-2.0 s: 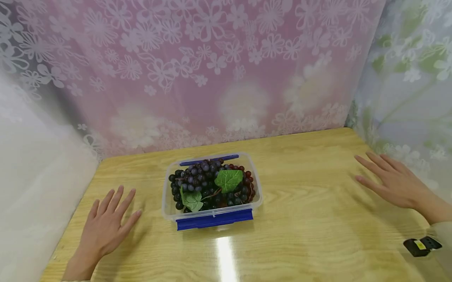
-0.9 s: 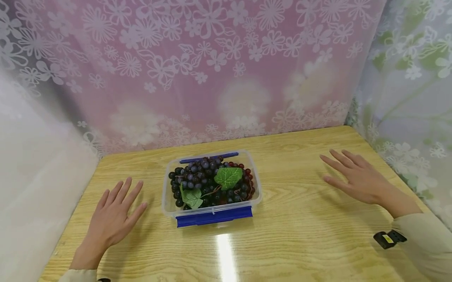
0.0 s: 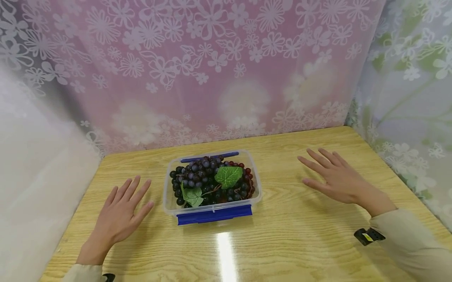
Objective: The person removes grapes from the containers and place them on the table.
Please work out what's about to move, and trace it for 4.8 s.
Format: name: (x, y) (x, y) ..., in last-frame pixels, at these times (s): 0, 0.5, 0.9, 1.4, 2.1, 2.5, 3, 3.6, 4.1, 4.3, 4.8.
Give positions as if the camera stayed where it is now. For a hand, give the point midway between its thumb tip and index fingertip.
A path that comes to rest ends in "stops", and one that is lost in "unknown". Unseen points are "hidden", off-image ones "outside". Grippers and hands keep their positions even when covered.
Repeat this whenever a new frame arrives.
left hand: (157, 192) (160, 190) (162, 190) (165, 188) (170, 185) (172, 185) (173, 185) stops

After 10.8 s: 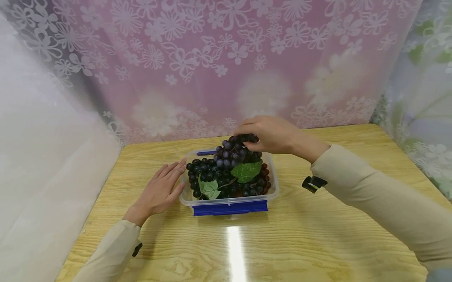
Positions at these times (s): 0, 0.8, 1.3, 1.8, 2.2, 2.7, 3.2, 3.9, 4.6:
small purple grape bunch: (237, 152) (271, 134) (294, 141) (298, 157) (299, 168) (291, 175) (290, 179) (290, 185) (290, 185)
right hand: (243, 141) (274, 124) (293, 128) (299, 144) (300, 154) (296, 161) (295, 168) (295, 165) (287, 149)

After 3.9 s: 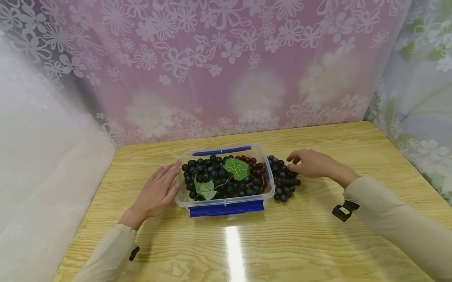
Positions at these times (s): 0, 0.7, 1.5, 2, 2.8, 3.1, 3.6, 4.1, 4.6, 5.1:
right hand: (290, 164) (282, 148) (250, 150) (229, 160) (220, 175) (219, 178) (219, 180) (220, 181) (222, 179) (223, 172)

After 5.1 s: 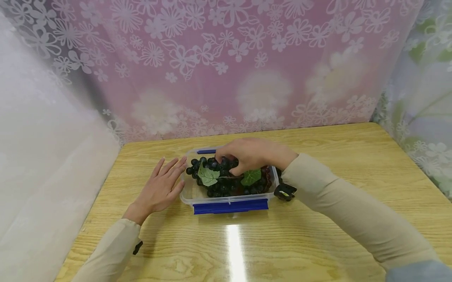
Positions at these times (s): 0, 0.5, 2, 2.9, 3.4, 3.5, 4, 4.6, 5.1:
large black grape bunch with green leaves: (221, 172) (224, 170) (244, 147) (305, 104) (320, 102) (316, 102) (307, 116) (318, 141) (319, 158)
right hand: (229, 170) (230, 159) (256, 120) (322, 72) (337, 74) (334, 75) (318, 91) (328, 125) (322, 153)

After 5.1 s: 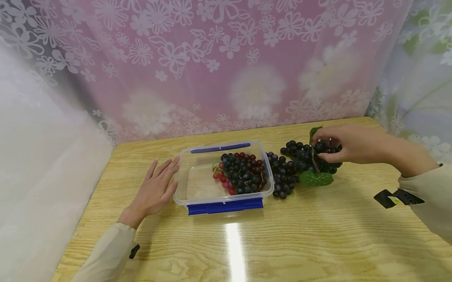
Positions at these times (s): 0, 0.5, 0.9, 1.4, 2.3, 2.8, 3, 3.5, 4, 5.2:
large black grape bunch with green leaves: (314, 157) (310, 175) (306, 175) (303, 177) (314, 191) stops
right hand: (318, 152) (314, 186) (302, 197) (295, 201) (300, 173) (303, 153) (297, 149) (278, 142) (255, 154) (241, 171)

